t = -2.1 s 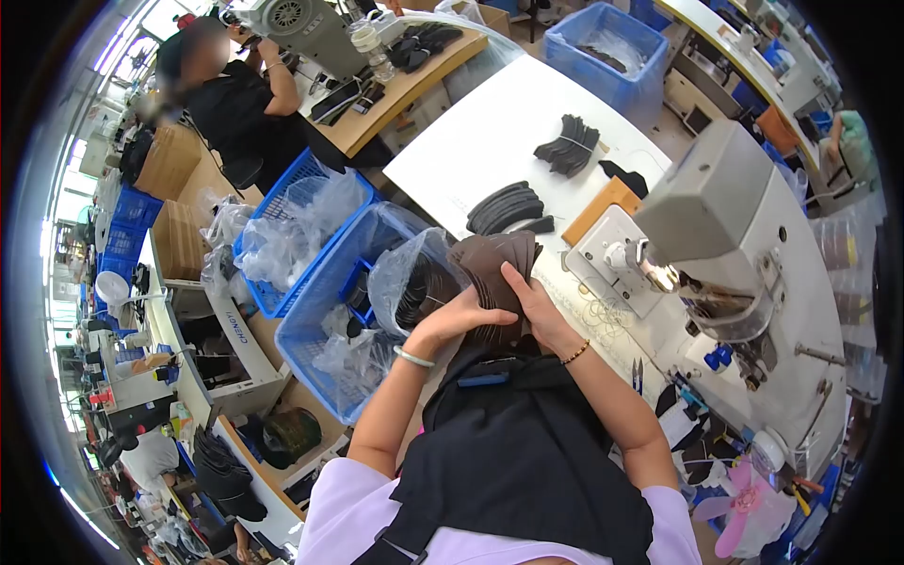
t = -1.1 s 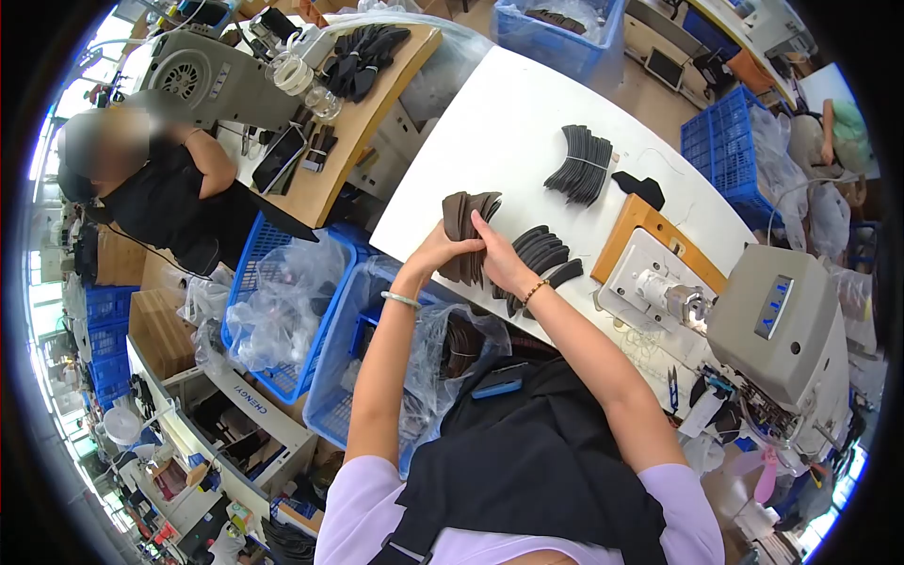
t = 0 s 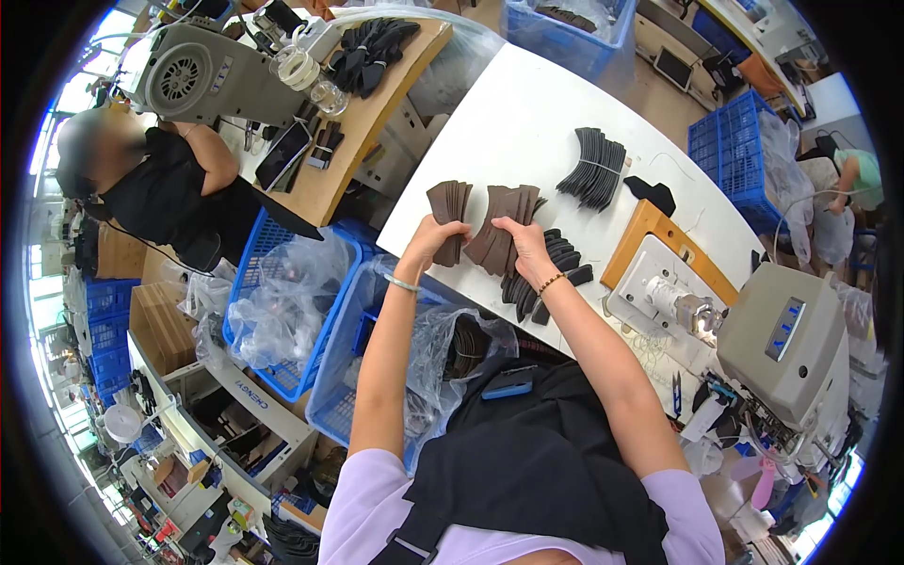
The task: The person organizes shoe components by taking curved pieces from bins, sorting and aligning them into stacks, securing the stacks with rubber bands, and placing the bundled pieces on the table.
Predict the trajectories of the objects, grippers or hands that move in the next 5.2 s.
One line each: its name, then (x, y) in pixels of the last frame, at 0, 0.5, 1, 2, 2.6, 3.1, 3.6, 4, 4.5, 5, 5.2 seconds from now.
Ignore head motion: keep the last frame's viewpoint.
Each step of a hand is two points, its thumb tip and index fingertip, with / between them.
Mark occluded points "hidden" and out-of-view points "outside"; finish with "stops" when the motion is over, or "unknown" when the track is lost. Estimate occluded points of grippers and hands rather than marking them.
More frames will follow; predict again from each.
stack of brown and black curved shoe pieces: (484, 226) (479, 220) (469, 221) (484, 219) (482, 222) (468, 233) (485, 254) (484, 267) (510, 290) (536, 367) (550, 387)
left hand: (467, 227)/(469, 227) (470, 227)/(475, 226) (466, 219)/(463, 212) (486, 218)/(486, 219) (479, 239)/(481, 230) (469, 250)/(468, 233) (469, 255)/(478, 252) (470, 254)/(481, 251) (510, 300)/(511, 282) (534, 396)/(535, 357) (551, 425)/(552, 358)
right hand: (494, 220)/(499, 215) (482, 224)/(501, 211) (504, 212)/(509, 205) (485, 214)/(492, 198) (477, 217)/(489, 198) (464, 218)/(466, 216) (497, 217)/(494, 219) (478, 274)/(478, 254) (517, 285)/(508, 270) (534, 374)/(542, 338) (547, 410)/(562, 356)

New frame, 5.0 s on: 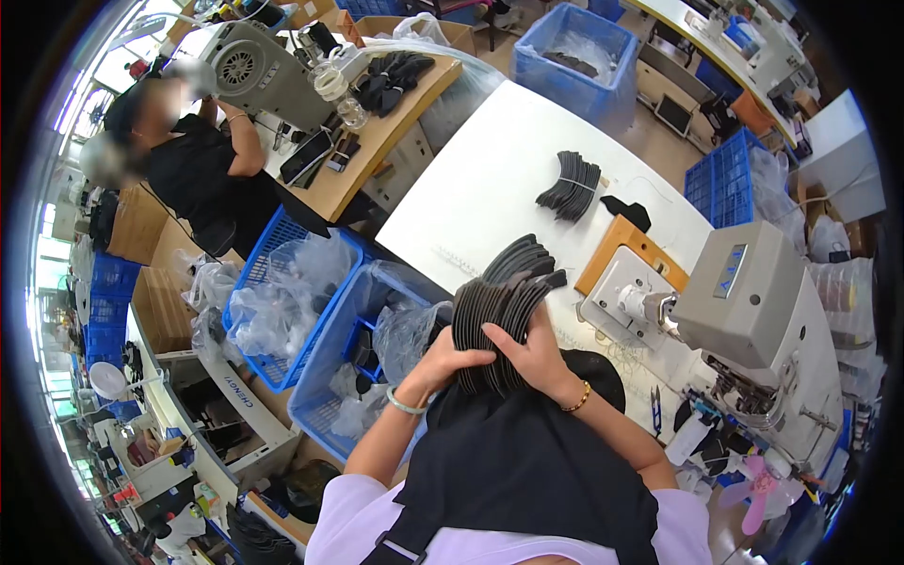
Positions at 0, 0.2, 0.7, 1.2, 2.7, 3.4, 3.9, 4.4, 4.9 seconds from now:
stack of brown and black curved shoe pieces: (494, 328) (507, 347) (522, 355) (526, 352) (538, 360) (537, 358) (540, 357) stops
left hand: (492, 355)/(496, 324) (507, 386)/(512, 327) (531, 394)/(526, 351) (529, 393)/(525, 348) (523, 381)/(526, 349) (525, 371)/(528, 348) (526, 368)/(527, 341) (530, 364)/(535, 349) (531, 367)/(537, 351)
right hand: (491, 328)/(501, 301) (500, 361)/(518, 317) (558, 360)/(580, 321) (589, 350)/(584, 323) (571, 357)/(577, 318) (564, 341)/(576, 332) (569, 341)/(561, 325) (571, 340)/(564, 328) (577, 349)/(572, 339)

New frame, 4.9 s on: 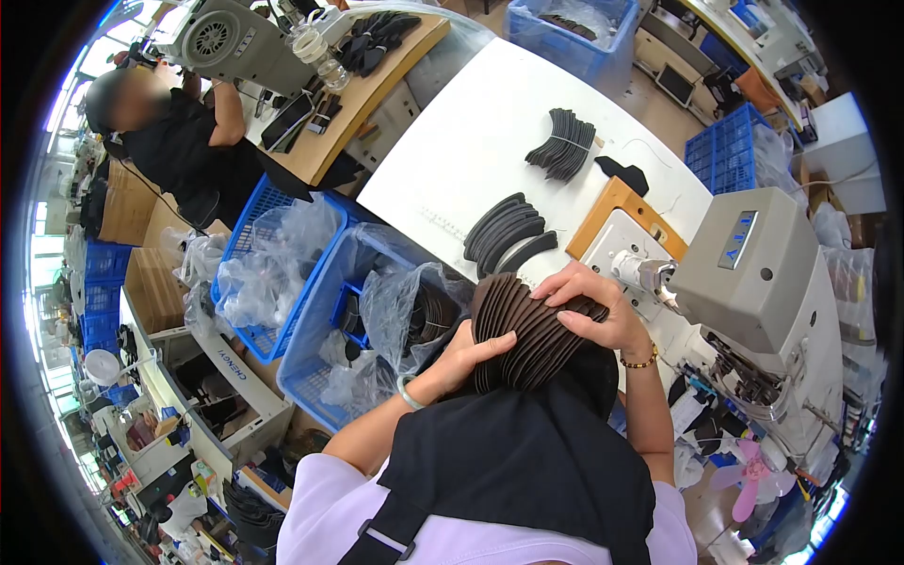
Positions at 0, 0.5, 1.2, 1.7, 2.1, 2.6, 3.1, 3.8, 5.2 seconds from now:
stack of brown and black curved shoe pieces: (528, 331) (534, 335) (535, 333) (538, 334) (536, 335) (531, 326) (530, 311) (548, 271) (537, 312)
left hand: (513, 335)/(522, 318) (519, 346)/(528, 330) (518, 342)/(527, 328) (529, 350)/(533, 331) (495, 306)/(525, 302) (502, 301)/(527, 312) (508, 317)/(506, 288) (470, 238)/(485, 229) (520, 323)/(536, 300)
right hand: (564, 317)/(558, 306) (560, 364)/(539, 301) (557, 351)/(539, 302) (559, 351)/(537, 286) (558, 342)/(539, 288) (556, 300)/(545, 260) (521, 315)/(519, 288) (562, 256)/(537, 249) (532, 301)/(541, 283)

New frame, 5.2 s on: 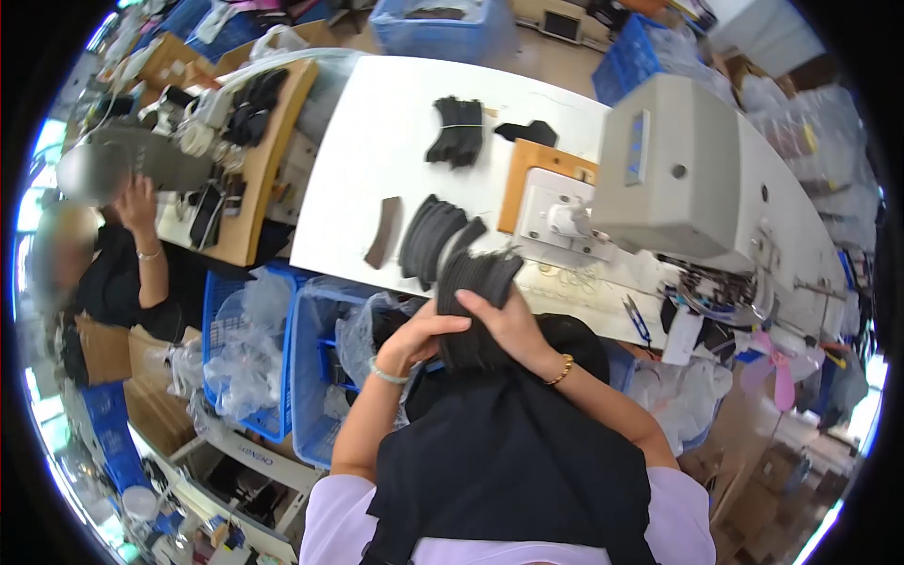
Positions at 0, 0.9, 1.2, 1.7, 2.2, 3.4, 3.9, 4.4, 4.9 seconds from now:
stack of brown and black curved shoe pieces: (476, 304) (436, 332) (430, 341) (408, 324) (449, 310) (400, 271) (385, 159) (397, 116) (397, 116)
white rubber band: hidden (542, 269) (545, 266) hidden hidden (404, 278) (385, 157) (393, 109) (393, 109)
left hand: (461, 322)/(474, 292) (367, 342)/(472, 322) (358, 349)/(461, 319) (407, 341)/(425, 311) (454, 361)/(468, 305) (394, 283)/(410, 249) (358, 201)/(375, 199) (384, 243)/(371, 224) (412, 241)/(406, 227)
right hand: (463, 297)/(468, 275) (543, 279)/(550, 271) (547, 267)/(553, 267) (572, 279)/(558, 276) (472, 298)/(444, 257) (433, 309)/(431, 245) (370, 184)/(398, 163) (402, 181)/(410, 158) (431, 238)/(457, 242)

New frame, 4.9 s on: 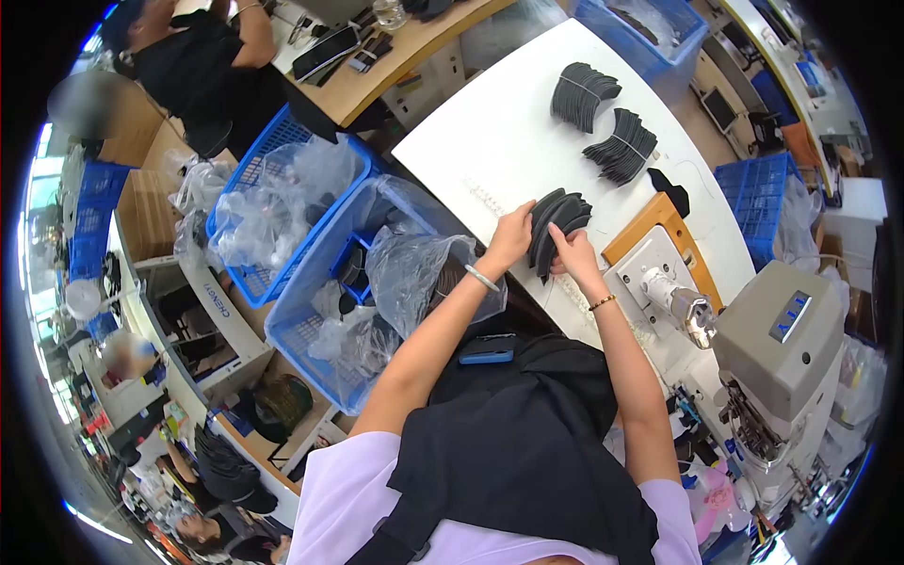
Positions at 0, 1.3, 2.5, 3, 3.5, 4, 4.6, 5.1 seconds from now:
small pile of dark gray curved pieces: (555, 226) (564, 226) (564, 226) (590, 227) stops
stack of brown and black curved shoe pieces: hidden hidden (393, 320) (460, 300) (516, 269) (504, 186) (502, 174) (488, 154)
white rubber band: hidden hidden (388, 328) (459, 303) (510, 261) (507, 180) (538, 149) hidden
left hand: (531, 213)/(532, 197) (467, 281)/(448, 282) (349, 275)/(409, 279) (389, 276)/(461, 262) (482, 216)/(525, 224) (512, 225)/(483, 153) (497, 213)/(476, 144) (491, 186)/(455, 128)
right hand: (552, 224)/(564, 240) (458, 289)/(452, 295) (468, 293)/(479, 276) (558, 244)/(577, 215) (541, 280)/(543, 275) (514, 185)/(512, 192) (542, 138)/(531, 141) (554, 166)/(551, 174)

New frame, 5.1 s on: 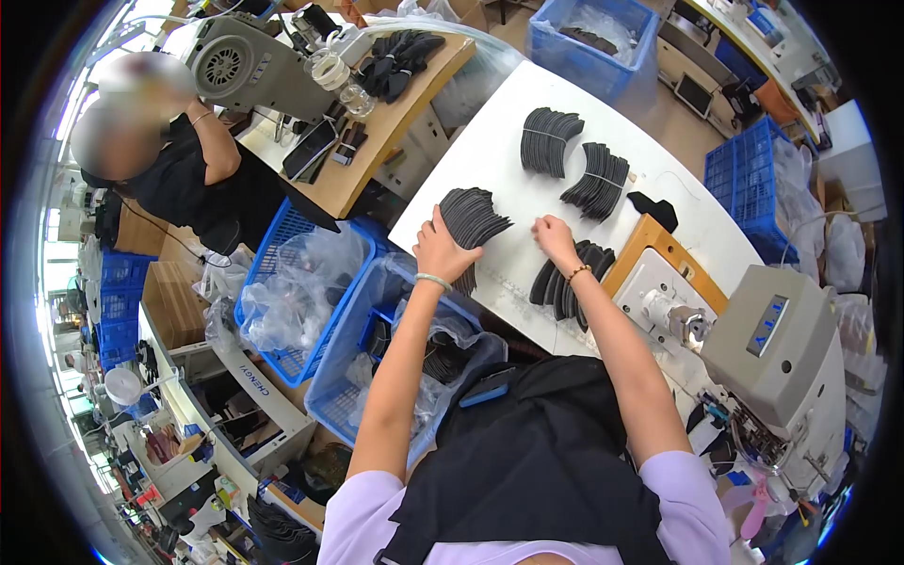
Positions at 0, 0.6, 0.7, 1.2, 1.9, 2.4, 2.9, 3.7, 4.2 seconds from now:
stack of brown and black curved shoe pieces: (470, 226) (486, 243) (484, 244) (497, 247) (501, 249) (500, 252) (507, 248) (503, 248) (511, 253)
left hand: (479, 255)/(435, 208) (481, 245)/(431, 219) (460, 236)/(428, 223) (475, 243)/(456, 230) (483, 254)/(469, 234) (477, 245)/(464, 230) (490, 258)/(486, 236) (485, 239)/(471, 227) (471, 252)/(462, 237)
right hand: (536, 219)/(535, 226) (489, 235)/(484, 247) (487, 236)/(484, 243) (495, 244)/(515, 243) (517, 251)/(514, 248) (516, 251)/(513, 247) (520, 250)/(516, 245) (512, 240)/(508, 241) (555, 251)/(545, 248)

